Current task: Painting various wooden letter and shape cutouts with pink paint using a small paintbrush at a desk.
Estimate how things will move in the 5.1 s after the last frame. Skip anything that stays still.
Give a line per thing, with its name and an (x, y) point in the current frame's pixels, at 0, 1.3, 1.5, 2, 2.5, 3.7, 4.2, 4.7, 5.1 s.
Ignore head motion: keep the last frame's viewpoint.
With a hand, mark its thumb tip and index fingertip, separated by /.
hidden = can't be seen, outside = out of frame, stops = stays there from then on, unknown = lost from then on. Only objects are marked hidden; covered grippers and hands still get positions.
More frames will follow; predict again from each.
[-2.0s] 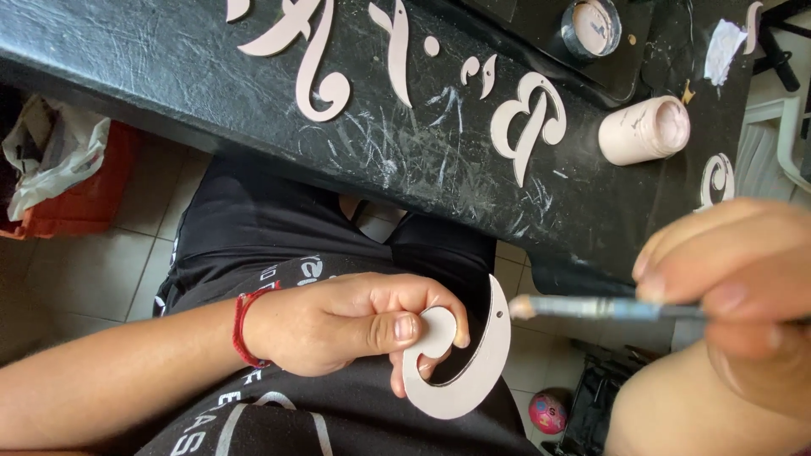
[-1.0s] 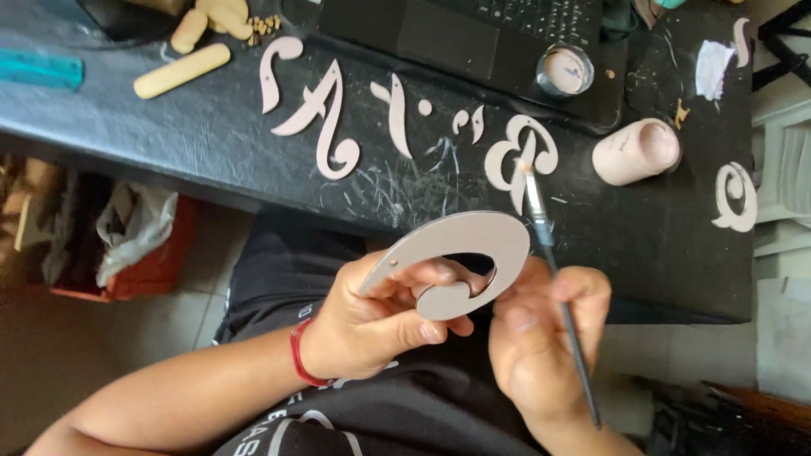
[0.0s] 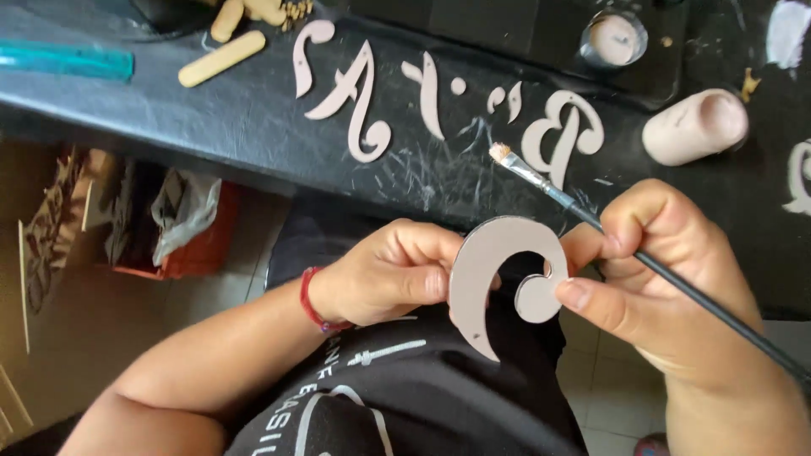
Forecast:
small paintbrush: (640, 257) (637, 317) (628, 313) (697, 293) (751, 278) outside (618, 351) (615, 358) (605, 361)
pink C-shaped wooden cutout: (501, 272) (479, 272) (480, 273) (483, 277) (479, 274) (492, 261) (483, 254) (477, 260) (478, 264)
right hand: (568, 291)/(620, 253) (720, 356)/(699, 340) (695, 345)/(673, 336) unknown

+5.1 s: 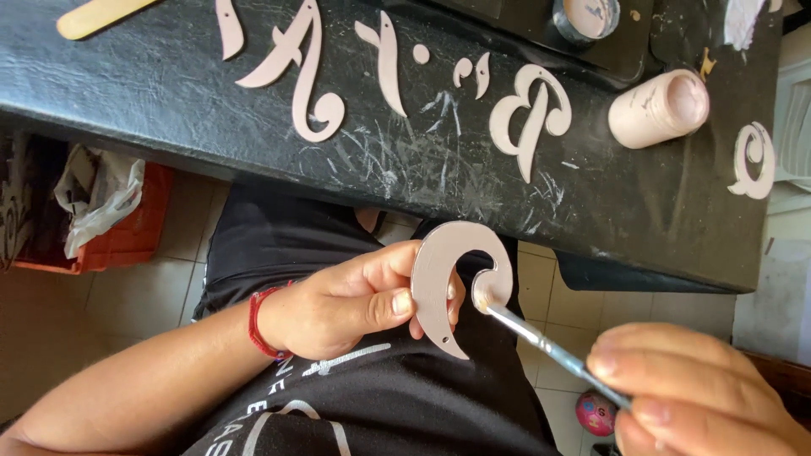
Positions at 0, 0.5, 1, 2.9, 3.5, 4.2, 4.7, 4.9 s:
small paintbrush: (589, 377) (596, 391) (606, 388) (663, 390) (654, 364) (682, 341) (664, 297) (601, 363)
pink C-shaped wooden cutout: (454, 276) (454, 275) (455, 283) (452, 299) (460, 322) (461, 333) stops
left hand: (411, 305)/(446, 300) (412, 302)/(446, 299) (410, 309)/(448, 307) (400, 317)/(444, 323) (411, 333)/(453, 343) (411, 337)/(451, 355) stops
right hand: (623, 428)/(648, 403) (637, 453)/(657, 420) (647, 453)/(673, 425) (720, 448)/(722, 409) (728, 406)/(760, 391) (759, 332)/(733, 316) (762, 334)/(695, 307) (701, 369)/(724, 388)

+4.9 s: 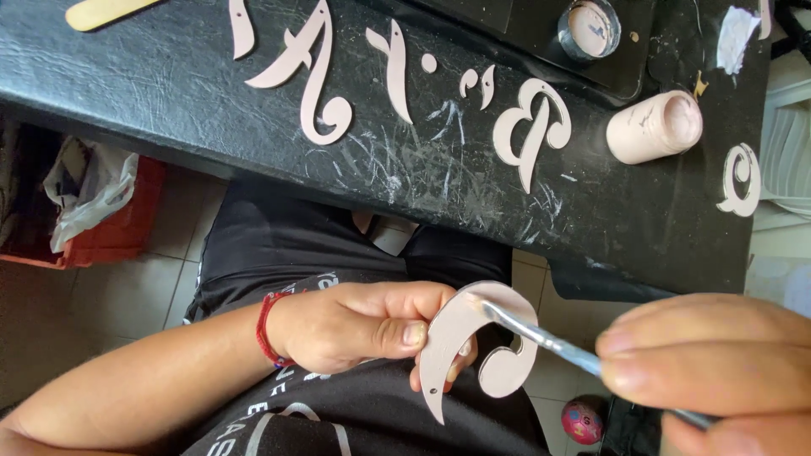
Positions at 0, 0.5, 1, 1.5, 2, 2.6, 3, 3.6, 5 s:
small paintbrush: (606, 370) (618, 337) (651, 329) (653, 364) (617, 347) (666, 367) (701, 413) (666, 386) (636, 446)
pink C-shaped wooden cutout: (469, 336) (470, 340) (469, 332) (471, 339) (477, 347) (468, 335) (488, 340) (487, 337) (499, 299)
left hand: (419, 338)/(460, 355) (420, 339)/(460, 360) (420, 335)/(460, 358) (420, 341)/(461, 362) (426, 346)/(465, 369) (415, 338)/(455, 360) (433, 343)/(471, 358) (433, 339)/(471, 355) (449, 313)/(479, 325)
right hand: (702, 379)/(725, 397) (713, 364)/(742, 334) (758, 350)/(740, 342) (752, 356)/(729, 350) (729, 373)/(743, 357) (764, 385)/(789, 387) outside/(751, 416) (727, 426)/(793, 429) outside

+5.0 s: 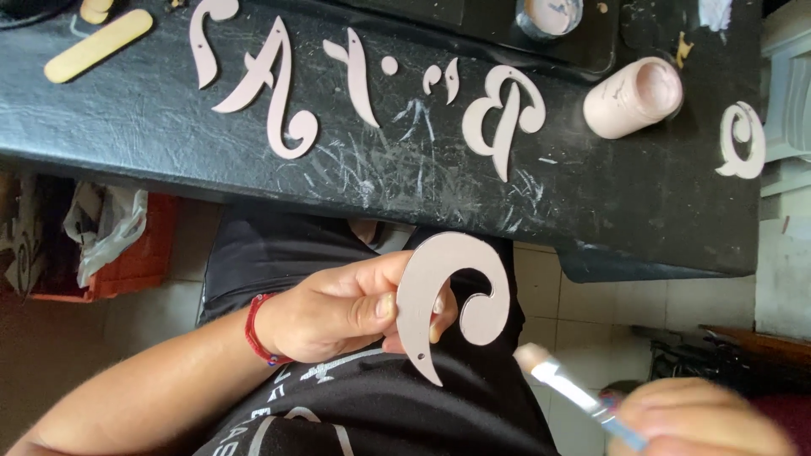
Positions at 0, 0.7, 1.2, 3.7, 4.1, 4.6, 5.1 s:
small paintbrush: (621, 428) (570, 346) (587, 289) (788, 148) (602, 298) (737, 326) outside
pink C-shaped wooden cutout: (446, 291) (492, 326) (521, 307) outside stops
pink spiral O-shaped wooden letter: (741, 141) (741, 141) (741, 141) (769, 122) (553, 204) (440, 254) (434, 244)
left hand: (391, 310)/(434, 319) (465, 311)/(483, 332) (506, 286)/(510, 313) (447, 226)/(428, 240) (530, 233)/(558, 136) (375, 176)/(530, 217) (385, 199)/(491, 206)
right hand: (631, 442)/outside (534, 332)/(520, 278) (562, 288)/(551, 265) (756, 157)/(757, 165) (562, 257)/(560, 249) (739, 377)/(726, 405) outside

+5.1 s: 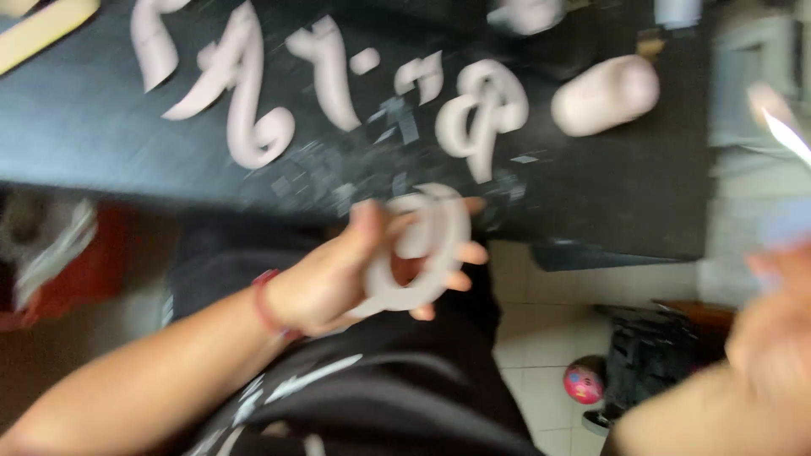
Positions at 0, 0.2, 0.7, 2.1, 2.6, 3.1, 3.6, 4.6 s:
small paintbrush: (792, 146) outside (750, 57) (569, 317) (521, 316) (510, 331) (521, 328) (498, 327)
pink spiral O-shaped wooden letter: (416, 251) (420, 238) (401, 228) (389, 210) (361, 220) (362, 210) (377, 210) (368, 241)
left hand: (366, 209)/(472, 209) (365, 193)/(451, 205) (343, 211)/(395, 188) (381, 265)/(401, 244) (380, 267)/(389, 235) (397, 266)/(398, 236) (399, 260)/(393, 253) (403, 286)/(407, 273)
right hand: outside/(788, 252) outside (714, 67)/(721, 59) (575, 335)/(613, 341) (510, 322)/(547, 324) (501, 337)/(528, 348) (509, 338)/(540, 347) (489, 342)/(519, 356)

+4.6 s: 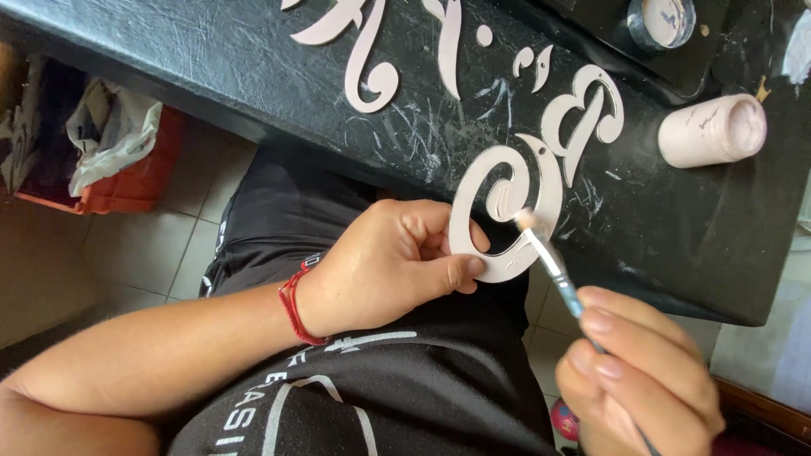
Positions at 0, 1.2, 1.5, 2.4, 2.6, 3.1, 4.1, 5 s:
small paintbrush: (589, 332) (597, 330) (623, 326) (649, 330) (648, 333) (679, 341) (667, 326) (674, 332)
pink spiral O-shaped wooden letter: (506, 209) (508, 223) (512, 230) (513, 233) (512, 232) (515, 235) (508, 244) (508, 260)
left hand: (480, 269)/(487, 258) (481, 282)/(483, 276) (481, 287)/(487, 283) (482, 288)/(485, 289) (480, 287)/(485, 286) (481, 288)/(487, 284) (476, 299)/(478, 296) (469, 311)/(472, 314)
right hand: (574, 345)/(611, 366) (572, 333)/(610, 348) (606, 340)/(659, 350) (628, 333)/(685, 339) (627, 340)/(674, 359) (664, 343)/(714, 366) (638, 332)/(661, 352) (698, 343)/(743, 368)

